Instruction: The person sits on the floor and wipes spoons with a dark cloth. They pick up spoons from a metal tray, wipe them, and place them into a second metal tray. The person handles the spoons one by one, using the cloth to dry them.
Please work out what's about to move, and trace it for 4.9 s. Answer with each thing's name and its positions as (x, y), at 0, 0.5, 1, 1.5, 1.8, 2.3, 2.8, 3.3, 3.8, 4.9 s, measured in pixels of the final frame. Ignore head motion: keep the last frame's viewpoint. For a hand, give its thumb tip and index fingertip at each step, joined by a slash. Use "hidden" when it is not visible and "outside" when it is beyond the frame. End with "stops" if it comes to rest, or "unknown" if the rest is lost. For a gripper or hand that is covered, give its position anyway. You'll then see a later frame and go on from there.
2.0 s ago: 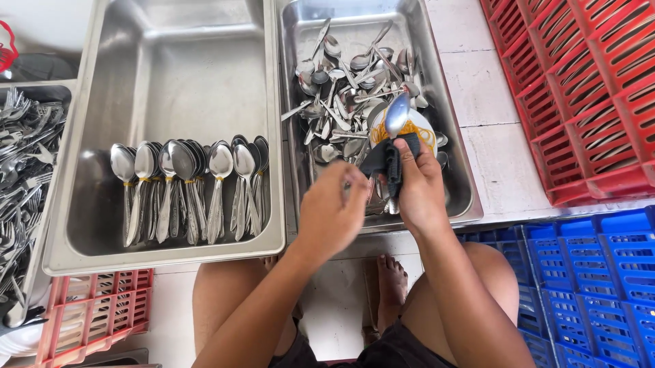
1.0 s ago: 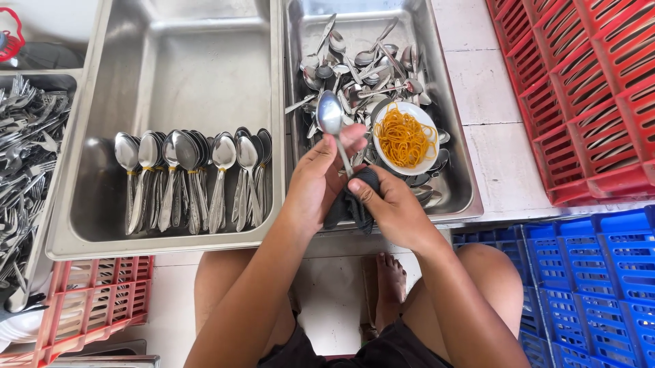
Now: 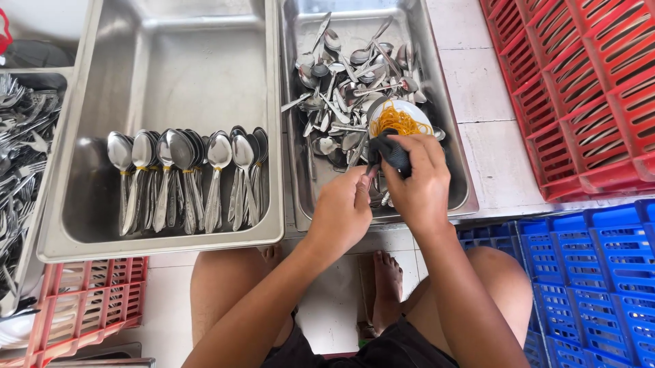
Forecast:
dark cloth: (391, 153) (380, 159) (395, 153) (430, 134) (387, 166) (397, 156) (386, 172) (387, 162) (377, 179) (334, 191)
metal spoon: (368, 176) (363, 181) (367, 177) (363, 174) (361, 184) (371, 177) (369, 167) (383, 147) (361, 168) (278, 145)
left hand: (363, 180)/(375, 177) (354, 177)/(363, 172) (360, 181)/(373, 180) (364, 178)/(368, 170) (365, 178)/(377, 174) (366, 178)/(379, 175) (360, 171)/(372, 165) (365, 181)/(374, 177) (370, 162)/(379, 164) (266, 130)/(277, 137)
right hand: (387, 149)/(391, 137) (376, 164)/(373, 150) (397, 154)/(396, 139) (433, 134)/(429, 124) (377, 170)/(370, 149) (388, 153)/(387, 136) (381, 151)/(370, 168) (381, 149)/(379, 170) (361, 173)/(362, 188) (323, 188)/(322, 194)

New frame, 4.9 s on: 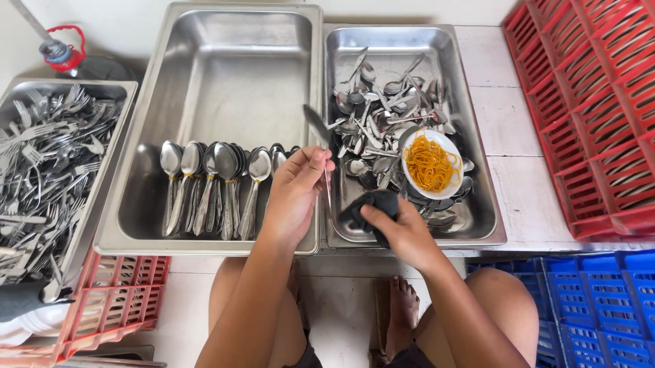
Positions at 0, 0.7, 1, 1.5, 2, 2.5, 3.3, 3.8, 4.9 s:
dark cloth: (372, 211) (329, 170) (329, 172) (337, 174) (376, 192) (403, 203) (418, 196) (453, 182) (425, 182)
metal spoon: (325, 164) (283, 178) (276, 192) stops
left hand: (319, 150)/(326, 157) (279, 168)/(278, 169) (269, 182)/(266, 181) (281, 161)/(280, 166) (355, 171)/(353, 171) (398, 168)/(415, 152) (395, 188)/(387, 152) (406, 191)/(391, 195) (405, 189)/(411, 190)
right hand: (362, 206)/(360, 212) (321, 180)/(340, 155) (332, 169)/(333, 159) (347, 177)/(346, 160) (423, 173)/(385, 168) (407, 227)/(411, 214) (424, 206)/(418, 195) (473, 181)/(461, 181) (442, 186)/(431, 163)

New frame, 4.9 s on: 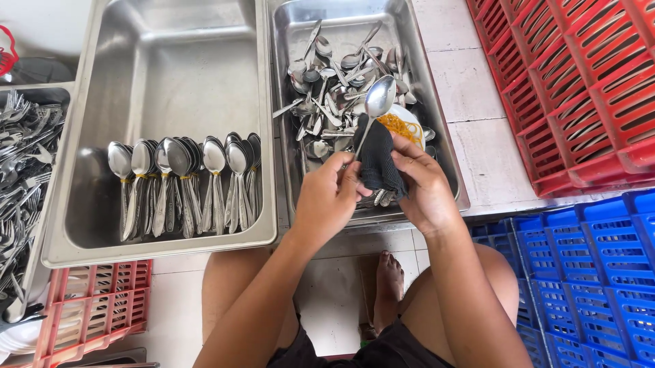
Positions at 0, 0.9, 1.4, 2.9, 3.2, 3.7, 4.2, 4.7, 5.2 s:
dark cloth: (378, 156) (382, 170) (371, 181) (365, 182) (357, 168) (355, 196) (356, 232) (362, 236) (346, 226)
metal spoon: (365, 133) (385, 152) (370, 158) (316, 144) (328, 172) (340, 221) (337, 265) (342, 269) (330, 257)
left hand: (354, 167)/(363, 167) (374, 170)/(374, 165) (364, 159)/(377, 149) (317, 141)/(330, 135) (331, 173)/(344, 171) (339, 229)/(355, 237) (336, 272)/(353, 287) (344, 273)/(362, 283) (326, 264)/(342, 274)
right hand: (394, 159)/(382, 136) (401, 149)/(385, 162) (385, 145)/(365, 162) (368, 153)/(370, 159) (378, 162)/(365, 151) (355, 188)/(356, 193) (357, 229)/(363, 216) (363, 232)/(365, 228) (341, 218)/(353, 209)

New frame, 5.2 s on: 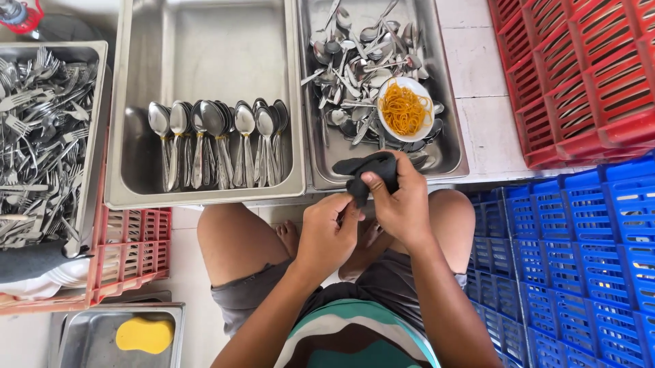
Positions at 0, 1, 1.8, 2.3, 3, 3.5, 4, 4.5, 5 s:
dark cloth: (370, 174) (362, 154) (365, 155) (359, 145) (337, 183) (333, 183) (313, 190) (298, 158) (298, 151)
metal spoon: (356, 198) (349, 183) (347, 183) (343, 180) (336, 182) (328, 163) (279, 139) (258, 129) (268, 140)
left hand: (353, 203)/(365, 211) (344, 184)/(357, 182) (342, 186)/(351, 182) (335, 189)/(351, 190) (324, 159)/(341, 172) (325, 149)/(331, 148) (266, 123)/(275, 118) (254, 118)/(258, 125) (265, 140)/(263, 137)
right hand: (367, 167)/(376, 160) (362, 151)/(366, 138) (370, 141)/(365, 155) (367, 136)/(363, 156) (333, 168)/(330, 186) (331, 174)/(331, 191) (311, 182)/(311, 198) (297, 159)/(300, 139) (300, 144)/(306, 134)

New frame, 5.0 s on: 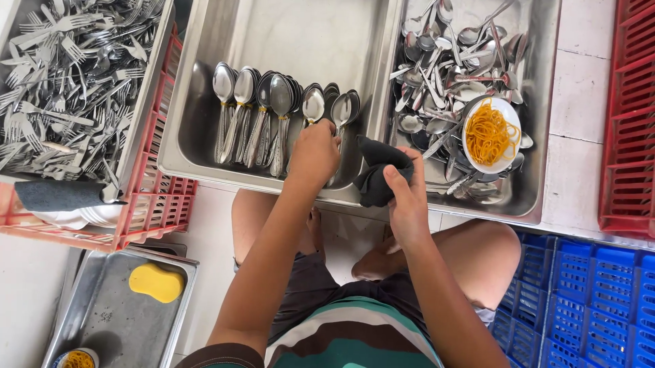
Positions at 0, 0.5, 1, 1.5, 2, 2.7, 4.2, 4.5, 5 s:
dark cloth: (382, 171) (404, 177) (436, 197) (450, 215) (460, 228) (471, 197) (459, 178) (457, 181) (453, 185)
left hand: (335, 138)/(331, 133) (383, 154)/(393, 139) (453, 172)/(458, 170) (466, 177)/(470, 167) (452, 198)/(450, 184) (448, 155)/(446, 145) (411, 212)/(418, 220) stops
right hand: (389, 165)/(395, 153) (405, 188)/(414, 157) (442, 204)/(435, 187) (443, 230)/(445, 225) (466, 219)/(469, 222) (473, 203)/(485, 195) (463, 179)/(471, 172) (456, 183)/(463, 176) (448, 184)/(454, 177)

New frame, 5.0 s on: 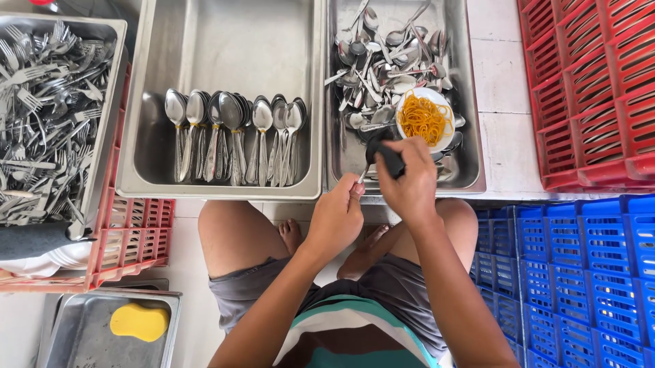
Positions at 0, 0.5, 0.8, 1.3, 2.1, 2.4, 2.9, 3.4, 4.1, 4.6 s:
dark cloth: (385, 155) (387, 156) (406, 151) (395, 156) (401, 153) (390, 148) (375, 163) (401, 152) (369, 178) (356, 205)
metal spoon: (363, 178) (365, 178) (367, 172) (375, 183) (380, 188) (373, 187) (370, 170) (387, 160) (360, 164) (349, 159)
left hand: (355, 189)/(364, 194) (356, 187)/(367, 195) (357, 188)/(367, 196) (367, 189)/(377, 197) (369, 204)/(380, 216) (364, 199)/(377, 211) (362, 185)/(378, 197) (365, 191)/(377, 194) (360, 154)/(367, 158) (350, 141)/(361, 146)
right hand: (381, 156)/(383, 148) (382, 157)/(384, 146) (406, 134)/(406, 130) (381, 146)/(381, 156) (399, 143)/(403, 162) (385, 149)/(386, 134) (377, 157)/(374, 167) (395, 139)/(384, 163) (359, 170)/(356, 170) (351, 199)/(349, 199)

